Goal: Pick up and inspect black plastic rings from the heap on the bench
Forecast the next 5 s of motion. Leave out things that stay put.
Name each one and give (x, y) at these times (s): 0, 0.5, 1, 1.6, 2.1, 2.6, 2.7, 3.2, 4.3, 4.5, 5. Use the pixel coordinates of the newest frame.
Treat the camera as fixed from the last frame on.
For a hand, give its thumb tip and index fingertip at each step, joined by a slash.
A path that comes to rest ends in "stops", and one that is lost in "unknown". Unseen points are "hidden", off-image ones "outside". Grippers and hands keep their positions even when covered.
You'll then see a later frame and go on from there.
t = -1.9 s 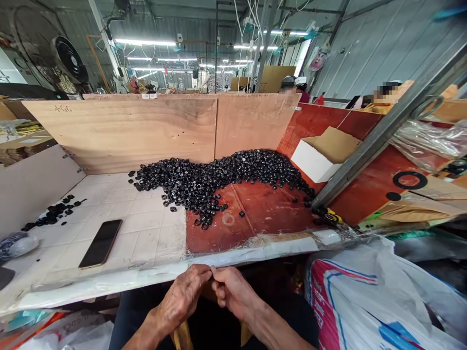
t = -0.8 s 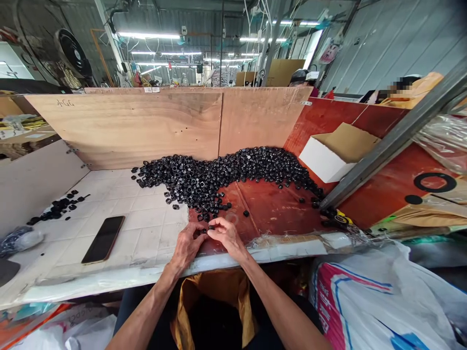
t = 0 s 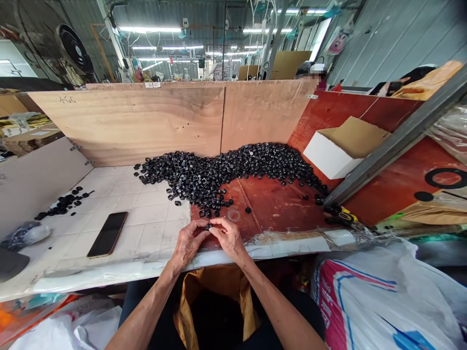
black plastic ring: (208, 227) (208, 228) (208, 227) (206, 228) (206, 233) (210, 263) hidden hidden hidden hidden hidden
left hand: (253, 232)/(252, 226) (253, 232)/(252, 228) (251, 231)/(251, 226) (252, 231)/(252, 226) (252, 237)/(253, 233) (245, 276)/(257, 272) (248, 272)/(253, 266) (245, 219)/(247, 214) (250, 226)/(250, 223) (251, 226)/(251, 224) (249, 223)/(247, 221)
right hand: (256, 229)/(254, 224) (255, 228)/(254, 233) (257, 225)/(257, 233) (257, 227)/(256, 231) (255, 233)/(253, 235) (250, 250)/(257, 268) (253, 242)/(260, 255) (259, 218)/(257, 219) (252, 223)/(250, 216) (253, 220)/(251, 220) (252, 222)/(254, 229)

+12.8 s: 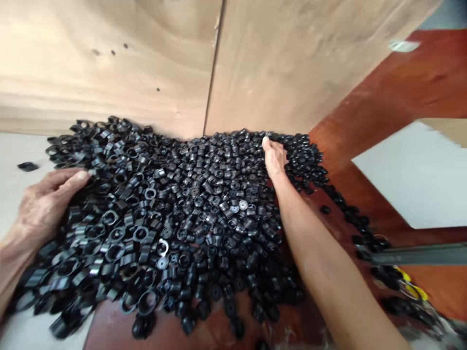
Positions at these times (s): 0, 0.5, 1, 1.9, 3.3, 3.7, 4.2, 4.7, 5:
heap of black plastic rings: (190, 219) (179, 215) (148, 218) (41, 273) hidden hidden hidden hidden hidden
left hand: (131, 175)/(131, 172) (133, 175)/(140, 178) (134, 182)/(141, 186) (124, 213)/(130, 197) outside outside outside outside outside
right hand: (311, 137)/(309, 141) (295, 141)/(289, 151) (329, 235)/(319, 214) (267, 325)/(277, 272) outside outside outside outside outside

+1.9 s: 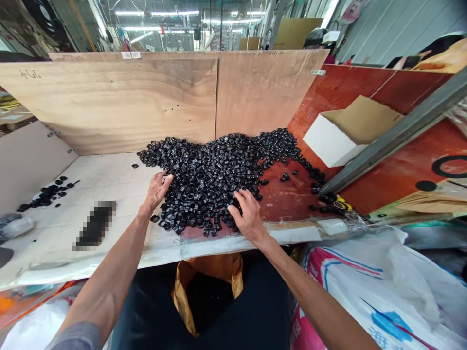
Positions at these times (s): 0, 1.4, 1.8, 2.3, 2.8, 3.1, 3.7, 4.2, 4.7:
black plastic ring: hidden (207, 231) (206, 232) (214, 232) (212, 234) (213, 237) (196, 248) (197, 243) (201, 251)
left hand: (215, 176)/(212, 173) (248, 235)/(249, 231) (249, 236)/(251, 229) (223, 240)/(222, 234) (231, 239)/(234, 234) (229, 243)/(229, 235) (237, 237)/(235, 230) (244, 248)/(242, 235) (247, 257)/(244, 245)
right hand: (276, 206)/(279, 192) (262, 231)/(257, 226) (258, 235)/(255, 229) (260, 230)/(260, 224) (260, 235)/(259, 230) (260, 237)/(256, 232) (245, 247)/(241, 241) (248, 246)/(245, 240) (252, 254)/(247, 249)

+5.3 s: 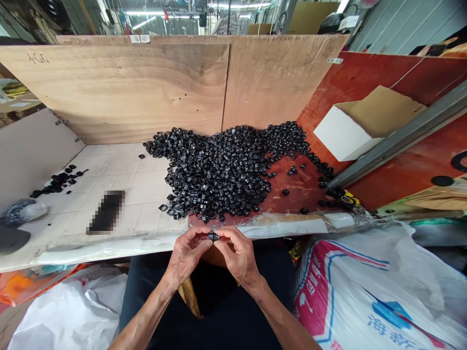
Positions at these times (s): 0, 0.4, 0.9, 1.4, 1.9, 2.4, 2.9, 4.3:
black plastic ring: (212, 236) (212, 235) (210, 237) (223, 241) (220, 241) (214, 244) (214, 251) hidden
left hand: (257, 242)/(255, 233) (258, 243)/(254, 235) (257, 243)/(253, 235) (264, 246)/(260, 236) (264, 249)/(261, 241) (258, 251)/(256, 243) (258, 258)/(259, 251) (245, 218)/(242, 217)
right hand: (263, 241)/(259, 236) (261, 239)/(257, 239) (261, 241)/(256, 237) (265, 240)/(263, 241) (268, 246)/(264, 248) (263, 254)/(259, 250) (262, 257)/(260, 257) (268, 221)/(265, 218)

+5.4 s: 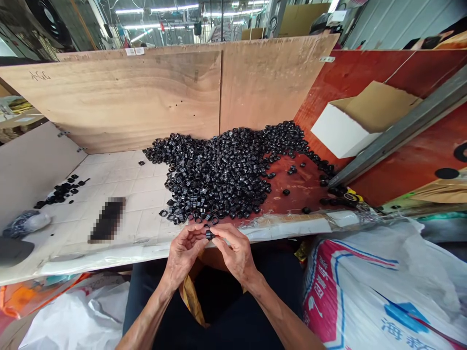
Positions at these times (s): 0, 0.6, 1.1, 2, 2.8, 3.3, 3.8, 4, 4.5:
black plastic ring: (209, 234) (211, 239) (212, 240) (215, 240) (212, 247) (215, 253) (211, 263) (216, 272) hidden
left hand: (252, 242)/(247, 231) (255, 244)/(254, 235) (256, 243)/(255, 235) (258, 243)/(257, 235) (256, 251)/(256, 244) unknown
right hand: (261, 238)/(252, 233) (262, 241)/(255, 239) (264, 241)/(256, 237) (263, 242)/(260, 240) (263, 250)/(258, 248) (263, 259)/(260, 258) (262, 265)/(260, 268) (260, 269)/(263, 279) (277, 220)/(273, 217)

